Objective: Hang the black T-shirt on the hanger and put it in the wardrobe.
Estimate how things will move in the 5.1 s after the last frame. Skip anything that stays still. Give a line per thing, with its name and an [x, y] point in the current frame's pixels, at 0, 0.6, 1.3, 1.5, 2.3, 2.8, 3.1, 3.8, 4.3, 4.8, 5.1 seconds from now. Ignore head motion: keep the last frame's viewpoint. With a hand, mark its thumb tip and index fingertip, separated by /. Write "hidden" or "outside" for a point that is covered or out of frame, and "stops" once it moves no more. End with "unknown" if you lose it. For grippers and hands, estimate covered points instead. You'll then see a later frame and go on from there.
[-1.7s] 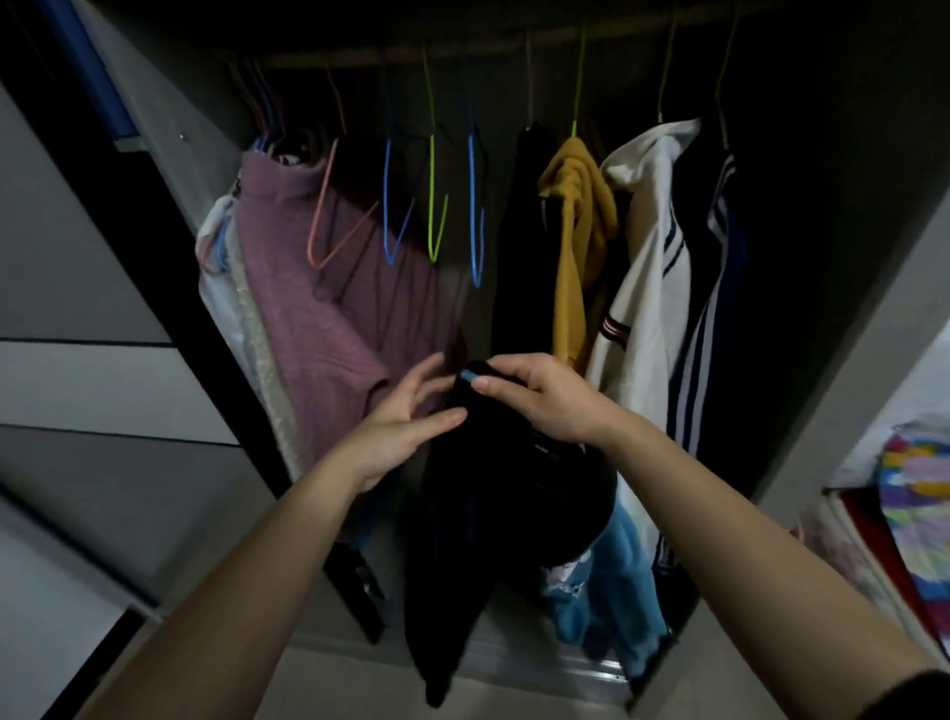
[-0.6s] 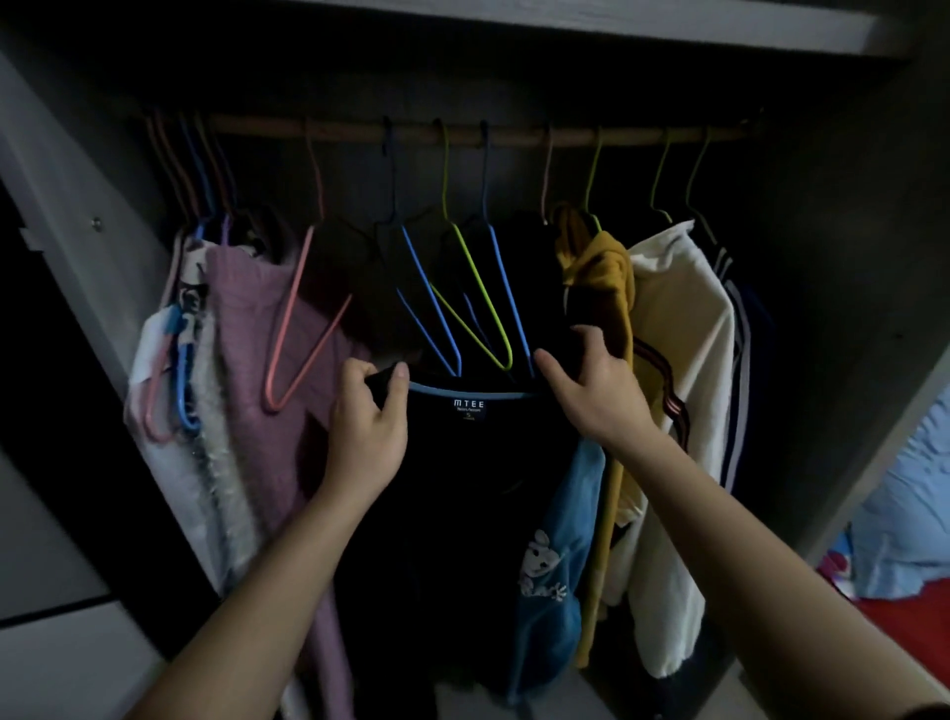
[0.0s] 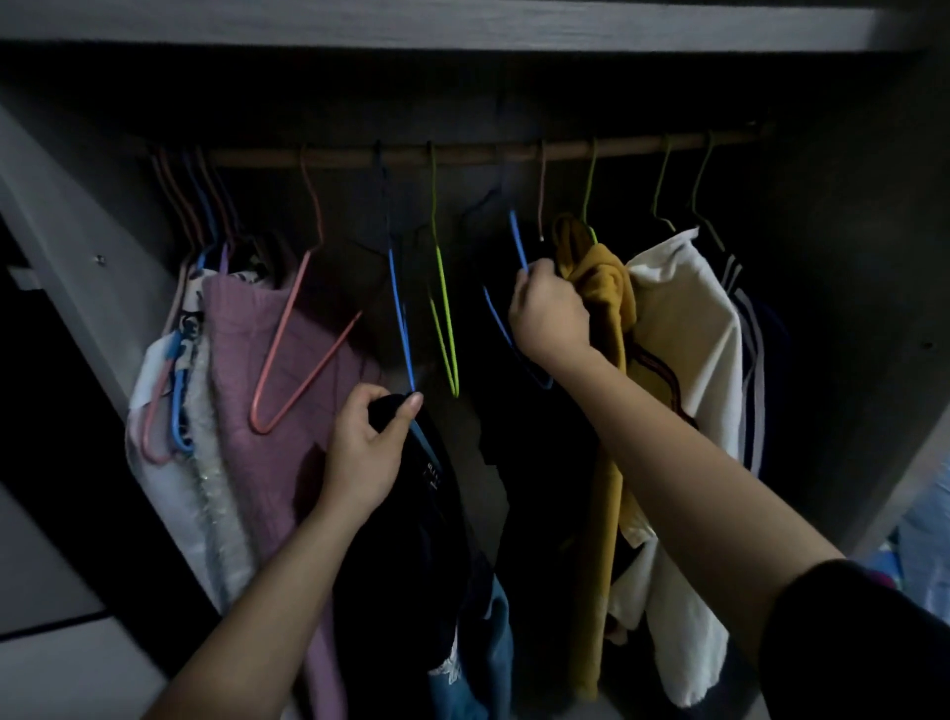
black T-shirt with blue sleeve: [413, 572] [428, 650] [502, 710] outside outside outside outside outside outside outside outside
blue wire hanger: [515, 275] [546, 488] outside outside outside outside outside outside outside outside outside
left hand: [416, 394]/[400, 407] [414, 506]/[404, 489] [488, 573]/[497, 542] [505, 555]/[506, 536] [663, 659]/[672, 635] [791, 674]/[792, 676] [864, 672]/[897, 678] [896, 594]/[895, 594] outside [767, 519]/[805, 491] [844, 567]/[889, 539]
right hand: [524, 269]/[530, 279] [562, 472]/[563, 458] [690, 697]/outside outside outside outside outside outside outside outside outside

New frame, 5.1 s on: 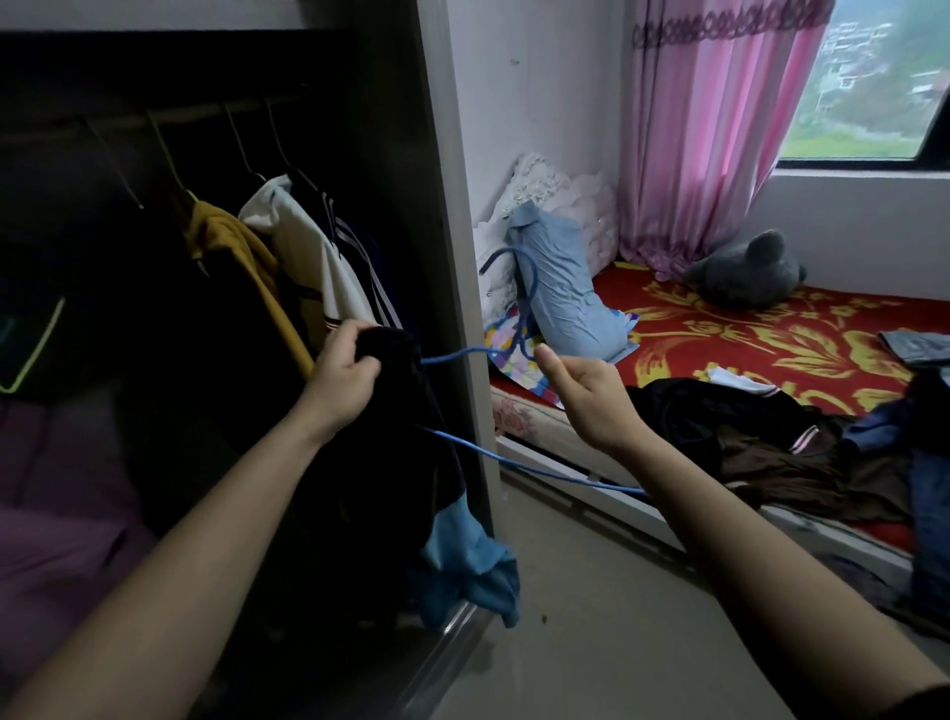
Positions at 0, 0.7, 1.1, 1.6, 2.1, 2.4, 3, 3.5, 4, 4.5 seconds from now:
black T-shirt with blue sleeve: [378, 490] [388, 511] [404, 511] [409, 509] [421, 535] [425, 535] [434, 526] [434, 539] [435, 537] [450, 528]
blue wire hanger: [520, 393] [532, 377] [507, 320] [489, 306] [401, 359] [382, 359] [392, 383] [397, 384] [404, 387] [412, 391]
left hand: [372, 356]/[387, 331] [447, 341]/[448, 334] [427, 314]/[425, 317] [428, 310]/[405, 313] [336, 375]/[326, 375] [321, 391]/[316, 384] [353, 384]/[355, 377] [353, 392]/[369, 376] [358, 393]/[381, 383] [372, 400]/[391, 394]
right hand: [537, 348]/[577, 394] [555, 325]/[567, 379] [517, 428]/[524, 408] [533, 484]/[541, 477] [577, 461]/[575, 450] [563, 449]/[549, 433] [580, 458]/[575, 452] [606, 457]/[590, 445] [609, 449]/[593, 446] [616, 457]/[595, 444]

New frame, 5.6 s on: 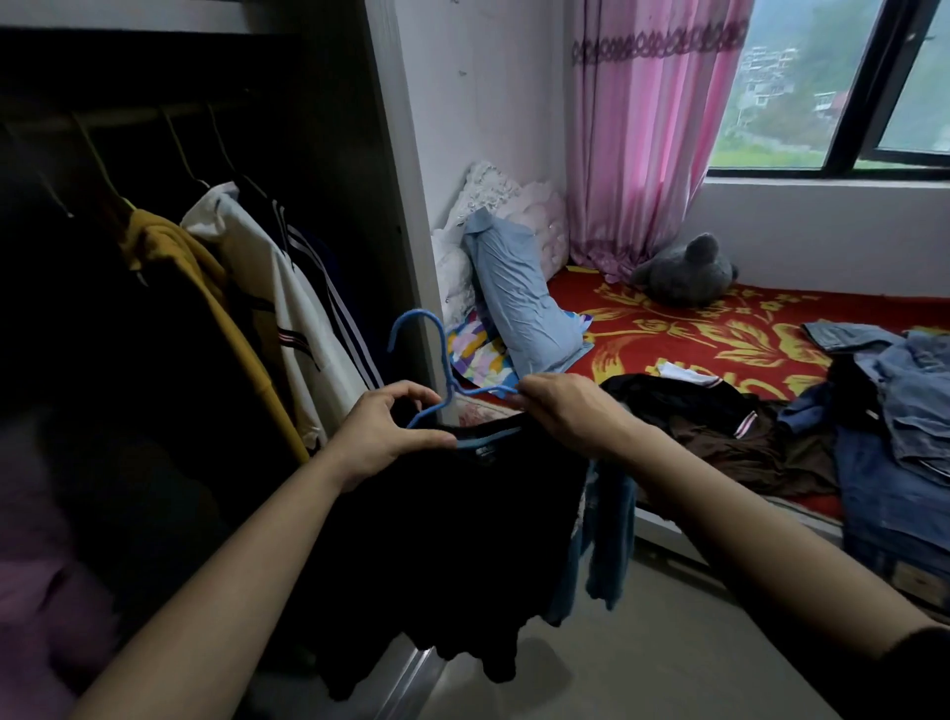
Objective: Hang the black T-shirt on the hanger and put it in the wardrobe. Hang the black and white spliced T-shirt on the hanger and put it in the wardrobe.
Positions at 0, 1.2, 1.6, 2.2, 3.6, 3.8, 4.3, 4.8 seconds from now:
black T-shirt with blue sleeve: [453, 542] [429, 490] [337, 509] [141, 423] [146, 403] [146, 403] [146, 403] hidden
blue wire hanger: [450, 393] [394, 299] [261, 309] [29, 226] [49, 240] [49, 240] hidden hidden
left hand: [454, 435]/[442, 404] [303, 355]/[314, 343] [198, 370]/[205, 355] outside [197, 399]/[173, 372] [302, 445]/[267, 412] [668, 454]/[654, 411] [787, 434]/[771, 398]
right hand: [510, 398]/[530, 408] [450, 303]/[447, 302] [307, 314]/[307, 332] [50, 245]/[20, 241] [306, 415]/[316, 374] [407, 446]/[423, 404] [746, 491]/[783, 450] [844, 467]/[879, 435]

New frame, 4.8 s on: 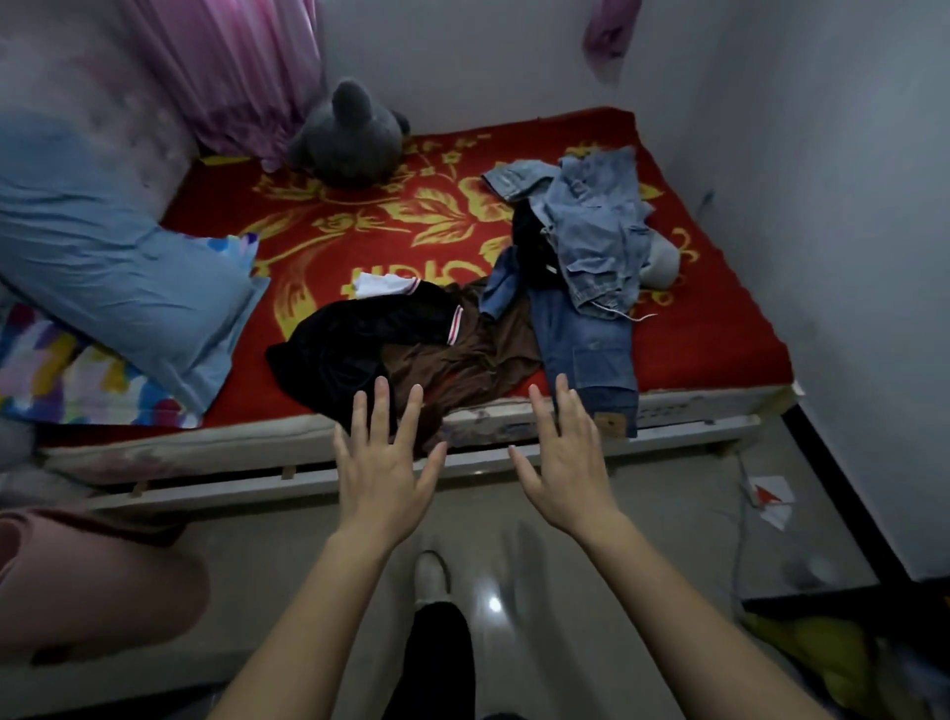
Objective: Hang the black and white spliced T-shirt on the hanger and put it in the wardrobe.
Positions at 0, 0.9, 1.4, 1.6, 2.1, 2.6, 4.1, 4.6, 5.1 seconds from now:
black and white number 23 T-shirt: [364, 338] [364, 338] [364, 338] [364, 338] [351, 331] [393, 338] [362, 258] [213, 314] outside
left hand: [442, 446]/[413, 392] [419, 293]/[401, 261] [413, 330]/[405, 307] [399, 339]/[394, 317] [331, 295]/[348, 294] [386, 285]/[401, 300] [316, 254]/[307, 245] [122, 250]/[119, 231] outside
right hand: [515, 450]/[539, 387] [474, 289]/[479, 267] [455, 323]/[466, 318] [441, 327]/[457, 333] [430, 339]/[442, 333] [436, 332]/[441, 338] [414, 183]/[410, 196] [342, 361]/[352, 357] [255, 685]/[140, 673]

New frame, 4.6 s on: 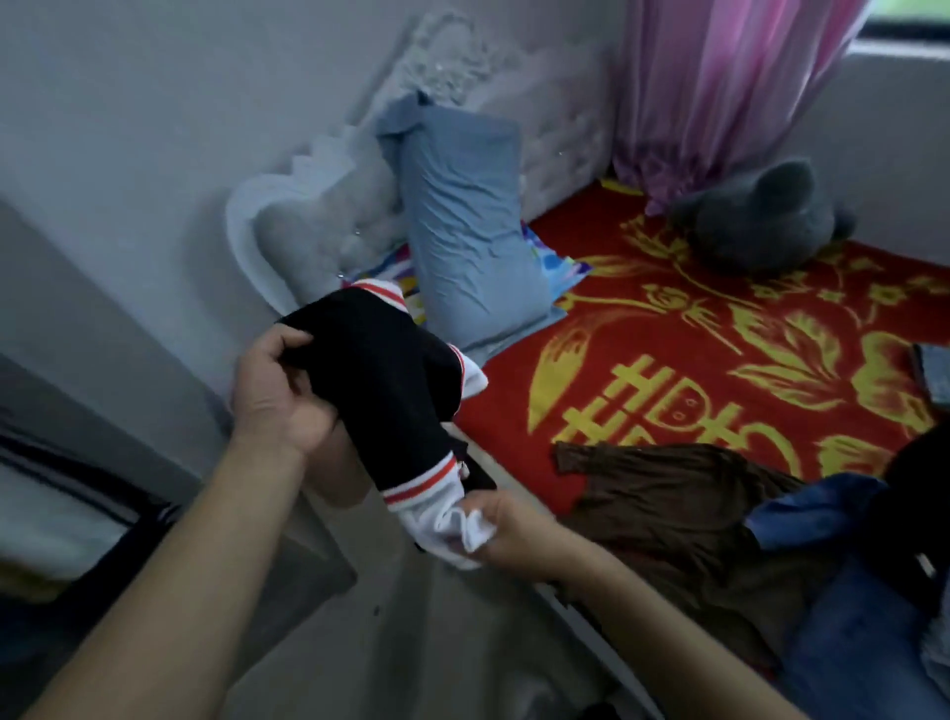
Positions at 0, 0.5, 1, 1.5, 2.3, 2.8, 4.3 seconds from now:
black and white number 23 T-shirt: [393, 401] outside outside outside outside outside outside
left hand: [318, 343]/[318, 331] outside outside outside outside outside outside
right hand: [455, 537]/[460, 550] outside outside outside outside outside outside

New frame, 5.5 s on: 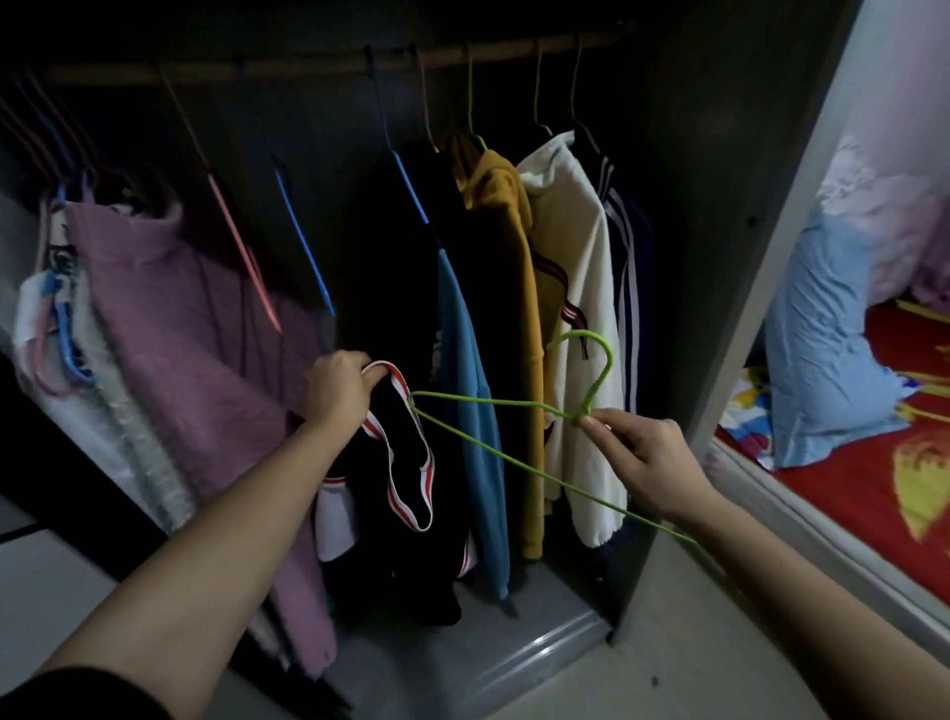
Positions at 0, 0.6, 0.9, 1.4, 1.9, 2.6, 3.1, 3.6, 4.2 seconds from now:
black and white number 23 T-shirt: [393, 497] [416, 501] [424, 492] [382, 482] [379, 492] [458, 511] [514, 500] [555, 523] [539, 554]
green wire hanger: [564, 438] [507, 444] [492, 411] [474, 343] [464, 349] [459, 339] [517, 321] [530, 327] [551, 393]
left hand: [383, 365]/[368, 379] [428, 350]/[432, 346] [443, 349]/[414, 376] [400, 295]/[380, 353] [390, 299]/[377, 345] [386, 319]/[365, 365] [399, 340]/[378, 324] [487, 397]/[472, 393] [415, 377]/[429, 383]
right hand: [585, 420]/[568, 421] [513, 415]/[501, 424] [506, 383]/[491, 391] [470, 535]/[458, 490] [450, 540]/[464, 526] [520, 376]/[524, 357] [538, 333]/[533, 347] [544, 351]/[537, 364] [546, 414]/[560, 436]

